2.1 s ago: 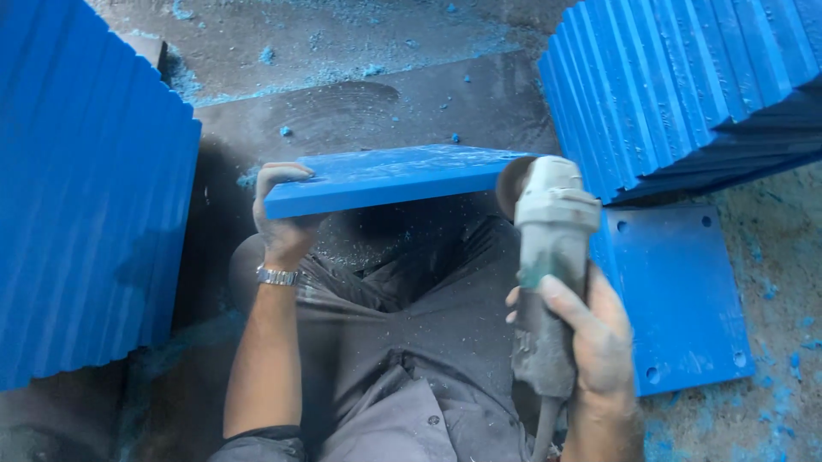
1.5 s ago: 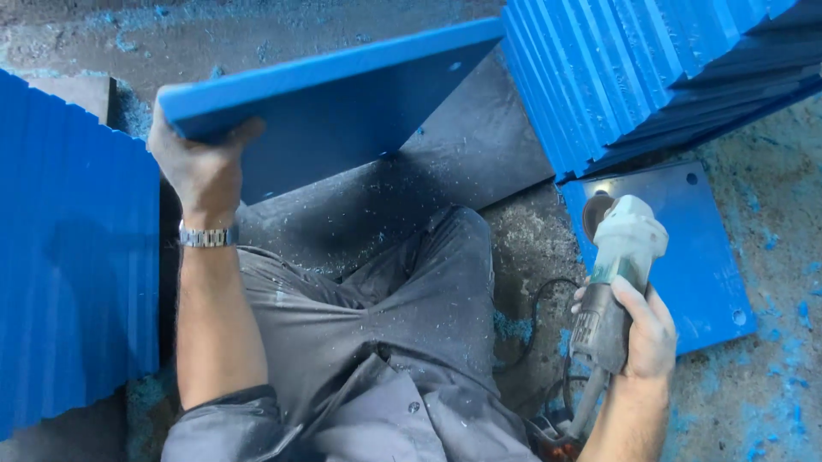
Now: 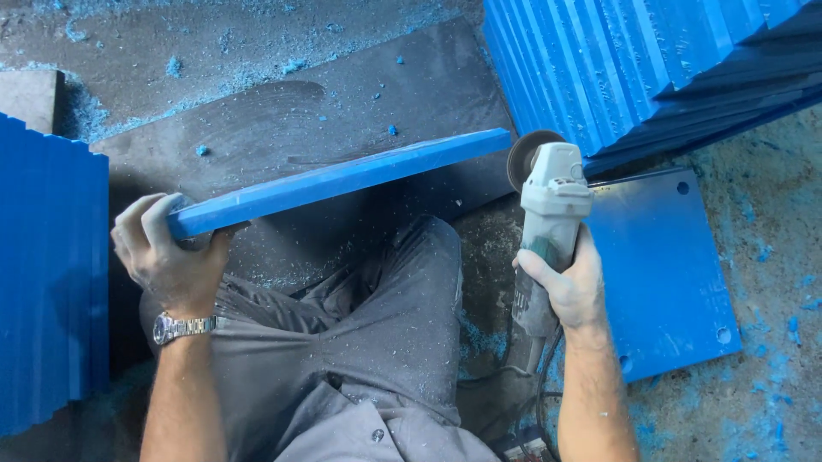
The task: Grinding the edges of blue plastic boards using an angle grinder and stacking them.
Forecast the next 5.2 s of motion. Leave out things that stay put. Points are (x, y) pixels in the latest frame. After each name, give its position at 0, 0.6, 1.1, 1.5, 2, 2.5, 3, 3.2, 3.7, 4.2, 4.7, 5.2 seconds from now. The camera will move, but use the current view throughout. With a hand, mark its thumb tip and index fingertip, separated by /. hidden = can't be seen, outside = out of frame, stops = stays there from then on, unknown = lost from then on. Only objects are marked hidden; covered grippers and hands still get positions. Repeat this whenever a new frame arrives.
blue plastic board: (340, 180) (346, 188) (325, 186) (340, 183) (326, 190) (322, 196) (321, 195) (322, 194) (320, 199) (323, 204) stops
angle grinder: (547, 231) (542, 216) (383, 237) (526, 214) (388, 236) (393, 247) (389, 257) (347, 277) (288, 304) (260, 318) (222, 363) (389, 319)
left hand: (233, 218)/(185, 206) (223, 229)/(178, 222) (230, 232)/(179, 223) (228, 232)/(182, 223) (230, 233)/(165, 223) (223, 234)/(168, 225) (217, 235)/(159, 226) (219, 237)/(158, 228) (222, 239)/(164, 229) (220, 241)/(168, 230) (229, 246)/(185, 236) (225, 251)/(184, 241)
right hand: (522, 255)/(545, 219) (514, 240)/(542, 203) (382, 287)/(416, 220) (493, 237)/(525, 201) (374, 283)/(406, 223) (369, 291)/(405, 232) (351, 299)/(385, 244) (323, 316)/(356, 251) (254, 352)/(287, 275) (240, 371)/(268, 288) (207, 412)/(233, 322) (365, 349)/(380, 308)

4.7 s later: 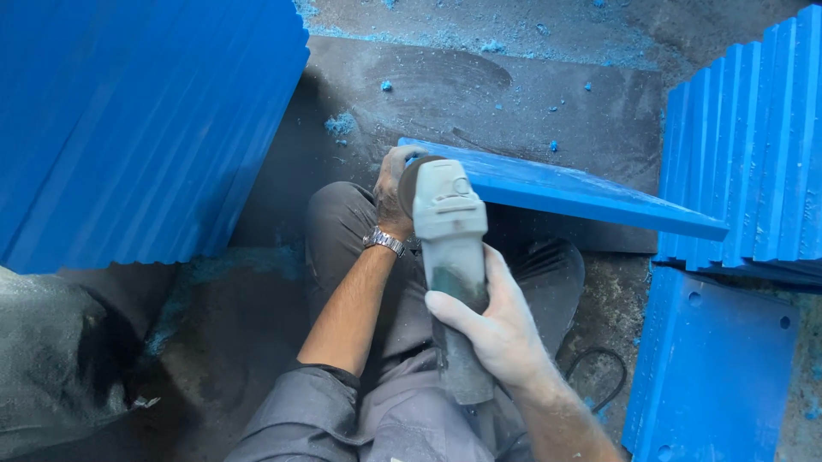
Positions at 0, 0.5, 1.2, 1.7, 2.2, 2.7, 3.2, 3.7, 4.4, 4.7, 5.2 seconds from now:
blue plastic board: (552, 186) (547, 190) (530, 199) (534, 194) (669, 116) (588, 123) (638, 159) (586, 172) (586, 174) (587, 177) (589, 180)
angle grinder: (452, 267) (585, 309) (578, 315) (746, 389) (728, 394) (742, 375) (748, 353) (771, 297) (657, 268) (752, 296) (588, 252)
left hand: (439, 179)/(419, 152) (436, 181)/(422, 156) (430, 183)/(418, 163) (431, 180)/(426, 159) (655, 56)/(661, 18) (712, 138)/(746, 121) (578, 162)/(595, 112) (505, 179)/(490, 139) (503, 183)/(489, 149) stops
right hand: (438, 299)/(463, 240) (560, 322)/(568, 296) (563, 342)/(582, 301) (749, 386)/(743, 369) (733, 394)/(719, 377) (739, 386)/(726, 362) (739, 364)/(736, 335) (736, 304)/(776, 281) (636, 296)/(690, 263) (708, 299)/(748, 276) (572, 294)/(621, 248)

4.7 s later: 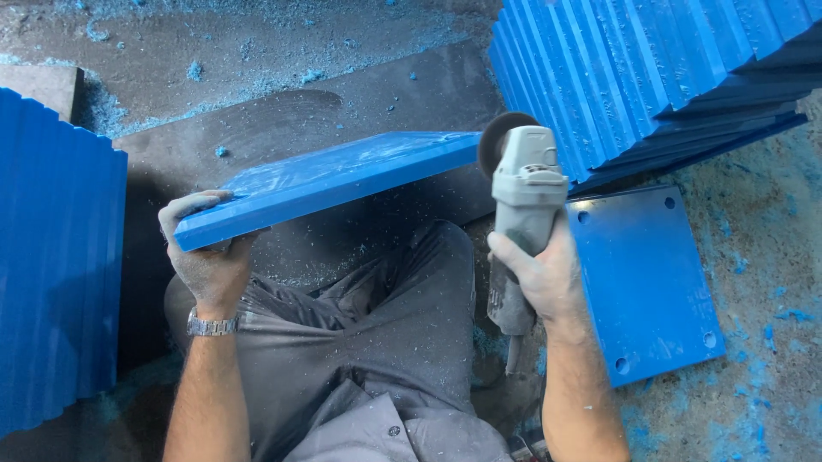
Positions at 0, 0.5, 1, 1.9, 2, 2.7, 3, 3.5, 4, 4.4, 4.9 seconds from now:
blue plastic board: (344, 177) (340, 182) (328, 185) (333, 191) (328, 193) (329, 192) (338, 195) (355, 189) (313, 86) (331, 125) (354, 131)
angle grinder: (521, 221) (358, 254) (408, 257) (277, 301) (276, 301) (279, 345) (414, 309) (587, 276) (579, 288) (582, 285) (565, 278)
left hand: (267, 221)/(211, 201) (265, 225)/(208, 206) (253, 226)/(208, 207) (253, 226)/(207, 210) (256, 230)/(204, 211) (267, 243)/(225, 224) (275, 248)/(230, 230) (279, 238)/(238, 221) (324, 19)/outside (460, 81)/(463, 71) (466, 111)/(479, 78)
right hand: (484, 243)/(518, 201) (356, 303)/(391, 233) (384, 296)/(421, 232) (266, 351)/(303, 278) (266, 359)/(299, 284) (265, 398)/(297, 313) (392, 342)/(409, 292) (584, 271)/(584, 250) (577, 279)/(573, 267) (576, 278)/(567, 270) (564, 274)/(556, 262)

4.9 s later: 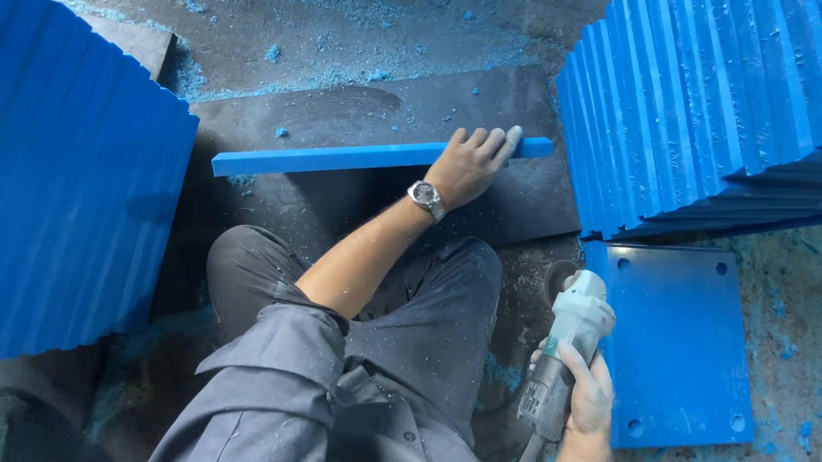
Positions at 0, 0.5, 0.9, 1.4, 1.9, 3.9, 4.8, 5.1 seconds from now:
blue plastic board: (379, 158) (404, 150) (372, 144) (359, 133) (371, 124) (37, 161) outside outside
angle grinder: (566, 349) (568, 352) (549, 343) (550, 314) (550, 304) hidden hidden hidden
left hand: (494, 158)/(512, 128) (339, 155)/(319, 120) (297, 144)/(264, 129) (265, 136)/(260, 142) (266, 130)/(261, 136) (158, 364)/(147, 329) unknown
right hand: (566, 346)/(561, 329) (570, 359)/(559, 338) (557, 361)/(549, 329) (526, 343)/(563, 313) (539, 340)/(556, 307) unknown

